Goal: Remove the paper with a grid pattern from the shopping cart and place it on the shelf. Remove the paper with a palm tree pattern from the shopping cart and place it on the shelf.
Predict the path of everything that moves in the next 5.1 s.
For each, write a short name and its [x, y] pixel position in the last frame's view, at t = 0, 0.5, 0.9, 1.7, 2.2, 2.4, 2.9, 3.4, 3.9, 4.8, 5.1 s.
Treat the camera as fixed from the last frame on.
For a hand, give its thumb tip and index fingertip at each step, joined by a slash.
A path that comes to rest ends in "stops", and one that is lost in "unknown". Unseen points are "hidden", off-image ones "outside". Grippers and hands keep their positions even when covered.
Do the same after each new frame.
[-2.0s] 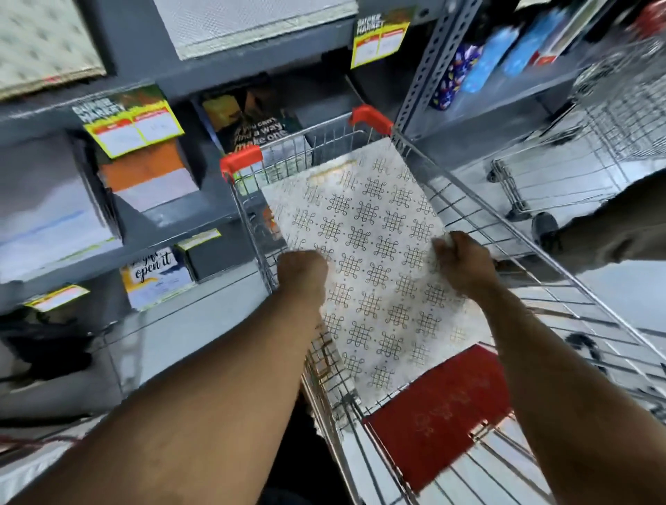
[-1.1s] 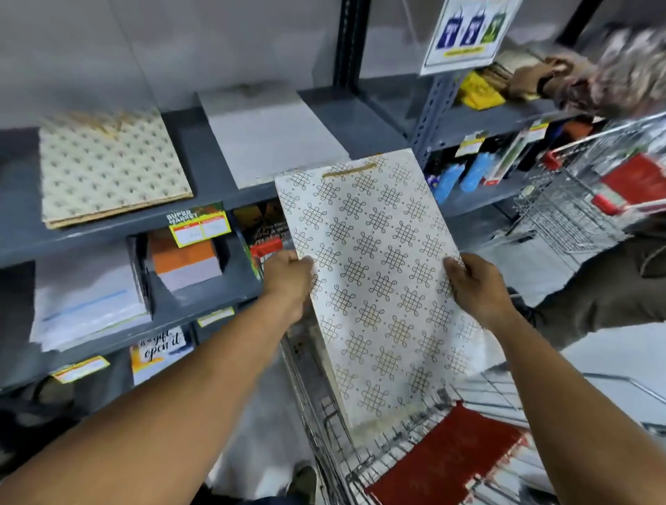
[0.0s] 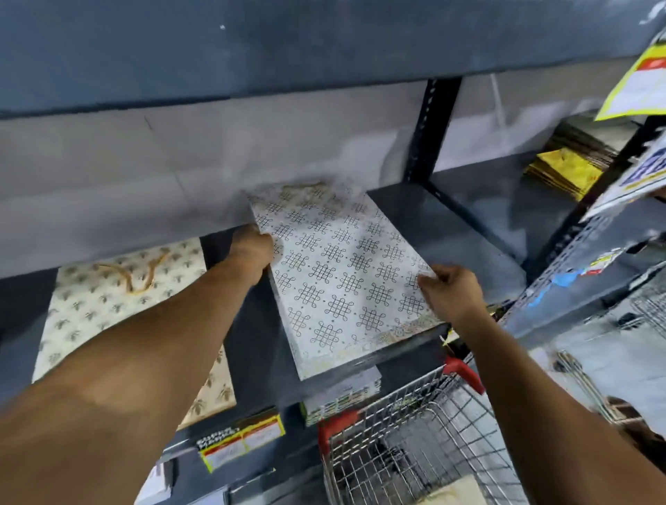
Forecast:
white grid-patterned paper bag: [338, 271] [333, 273] [348, 284] stops
cream palm-tree-patterned paper bag: [458, 495] [458, 495] [458, 495] outside outside outside outside outside outside [502, 475] [371, 349]
left hand: [269, 235]/[269, 237] [263, 249]/[257, 248] [355, 271]/[337, 239] outside/[410, 487] outside/[391, 504] outside/[385, 503] outside/[399, 489] [433, 496]/[433, 498] [462, 499]/[457, 491] [419, 454]/[432, 449] [232, 314]/[234, 323]
right hand: [421, 278]/[422, 290] [413, 278]/[416, 282] [486, 321]/[488, 293] outside outside outside outside outside outside outside [528, 496]/[500, 456]

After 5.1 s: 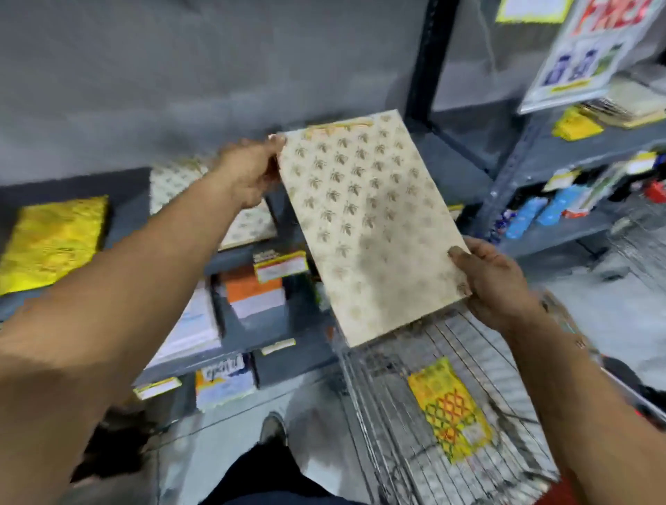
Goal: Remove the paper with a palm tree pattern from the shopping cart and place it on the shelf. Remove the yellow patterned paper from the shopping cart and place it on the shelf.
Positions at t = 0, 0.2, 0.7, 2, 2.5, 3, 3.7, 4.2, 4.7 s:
cream palm-tree-patterned paper bag: [369, 224] [264, 180] [219, 202] hidden hidden [227, 201] stops
yellow patterned paper bag: [450, 408] [450, 408] hidden [455, 402] [444, 402] [442, 355] [397, 285] [121, 246] [34, 236]
left hand: [287, 139]/[289, 142] [203, 163]/[195, 162] [159, 204]/[162, 207] unknown
right hand: [449, 248]/[440, 241] [324, 199]/[320, 192] [261, 201]/[274, 198] [493, 429]/[495, 416] [472, 426]/[475, 424] [468, 396]/[468, 386] [435, 321]/[433, 309] [169, 267]/[163, 260] [66, 249]/[82, 246]

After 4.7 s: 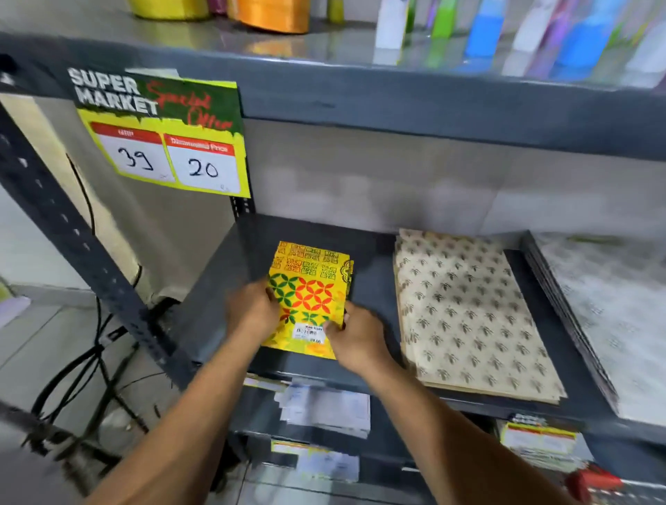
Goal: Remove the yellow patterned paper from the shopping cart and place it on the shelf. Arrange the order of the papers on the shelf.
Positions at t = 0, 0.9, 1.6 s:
left hand: [266, 287]/[269, 297] [270, 241]/[288, 252] [394, 324]/[376, 309]
right hand: [325, 319]/[331, 315] [333, 268]/[344, 263] [542, 324]/[539, 327]

